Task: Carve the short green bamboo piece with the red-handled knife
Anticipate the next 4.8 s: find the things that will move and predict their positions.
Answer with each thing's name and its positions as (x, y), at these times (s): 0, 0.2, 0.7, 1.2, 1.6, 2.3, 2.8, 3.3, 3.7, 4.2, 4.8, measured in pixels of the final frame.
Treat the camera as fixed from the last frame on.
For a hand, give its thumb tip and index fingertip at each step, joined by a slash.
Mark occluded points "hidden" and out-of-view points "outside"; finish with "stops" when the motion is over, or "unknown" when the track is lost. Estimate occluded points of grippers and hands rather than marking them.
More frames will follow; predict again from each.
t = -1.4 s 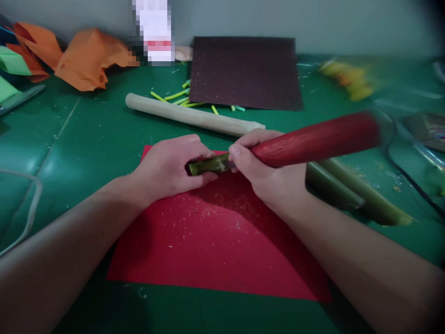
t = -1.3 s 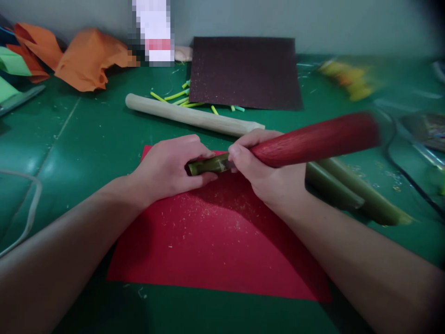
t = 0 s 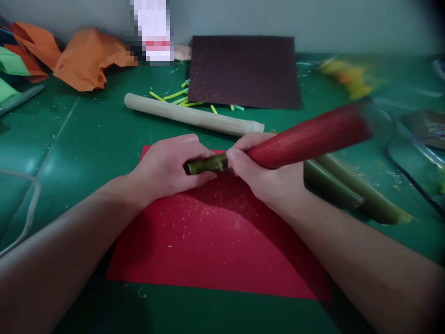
red-handled carving knife: (303, 141) (305, 142) (300, 142) (304, 141) (310, 145) (313, 140) (302, 145) (295, 147) (301, 145) (304, 144) (316, 142)
right hand: (224, 152)/(234, 168) (227, 152)/(235, 169) (227, 153)/(235, 171) (226, 153)/(235, 169) (229, 145)/(234, 161) (229, 144)/(235, 160) (224, 151)/(232, 166) (221, 158)/(230, 170) (222, 154)/(233, 169) (224, 153)/(235, 170) (232, 143)/(237, 159)

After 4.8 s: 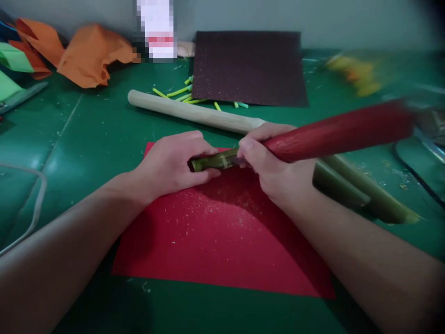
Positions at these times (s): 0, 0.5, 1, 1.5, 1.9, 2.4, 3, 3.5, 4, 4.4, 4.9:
red-handled carving knife: (325, 138) (306, 144) (308, 142) (316, 139) (304, 145) (320, 138) (305, 145) (312, 140) (323, 139) (306, 142) (316, 139)
right hand: (238, 140)/(242, 156) (227, 150)/(236, 166) (229, 151)/(240, 168) (230, 149)/(241, 167) (226, 154)/(236, 168) (233, 146)/(241, 164) (224, 154)/(238, 170) (228, 149)/(243, 168) (236, 139)/(241, 155) (226, 152)/(242, 170) (231, 149)/(239, 167)

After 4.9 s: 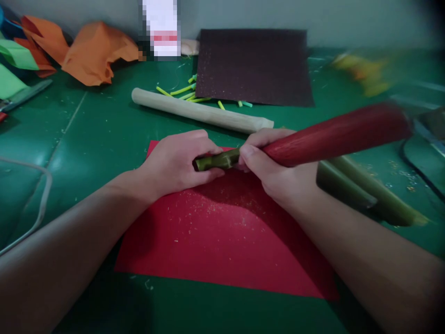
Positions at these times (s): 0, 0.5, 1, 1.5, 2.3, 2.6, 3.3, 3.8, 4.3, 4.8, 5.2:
red-handled carving knife: (325, 138) (311, 143) (313, 142) (323, 138) (315, 139) (327, 140) (331, 137) (314, 141) (333, 137) (310, 142) (331, 137)
right hand: (236, 148)/(244, 166) (233, 152)/(243, 168) (233, 151)/(244, 168) (235, 149)/(245, 166) (232, 150)/(244, 168) (238, 140)/(246, 154) (242, 137)/(247, 150) (233, 150)/(243, 167) (242, 135)/(246, 151) (231, 150)/(243, 167) (239, 139)/(244, 156)

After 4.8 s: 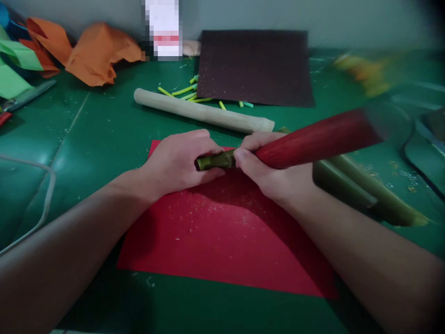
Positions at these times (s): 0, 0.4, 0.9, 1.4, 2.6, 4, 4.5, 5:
red-handled carving knife: (311, 142) (331, 136) (313, 140) (327, 138) (343, 125) (338, 146) (337, 142) (319, 149)
right hand: (232, 150)/(244, 167) (240, 138)/(245, 156) (232, 148)/(242, 164) (240, 138)/(244, 153) (255, 134)/(260, 149) (255, 140)/(259, 157) (251, 140)/(258, 159) (244, 147)/(257, 167)

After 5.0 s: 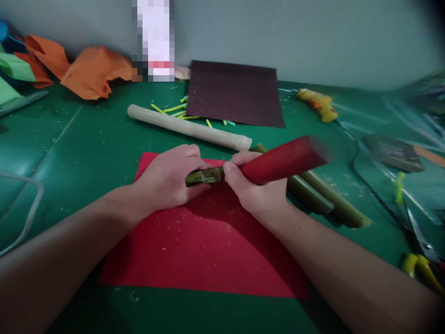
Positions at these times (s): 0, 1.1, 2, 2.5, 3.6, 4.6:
red-handled carving knife: (280, 163) (280, 162) (284, 160) (291, 159) (285, 160) (291, 157)
right hand: (224, 160)/(235, 177) (222, 162)/(232, 179) (223, 162)/(232, 181) (226, 158)/(231, 174) (221, 157)/(230, 171) (226, 152)/(231, 167)

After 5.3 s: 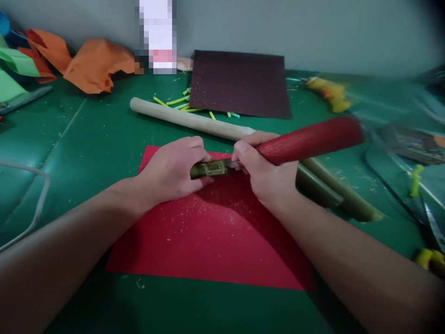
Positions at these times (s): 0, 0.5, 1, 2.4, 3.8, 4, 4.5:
red-handled carving knife: (302, 145) (289, 150) (301, 147) (288, 151) (287, 151) (299, 151) (286, 150)
right hand: (232, 144)/(238, 159) (226, 155)/(237, 173) (231, 146)/(237, 163) (223, 159)/(236, 175) (223, 157)/(234, 174) (228, 150)/(234, 166) (224, 156)/(233, 173)

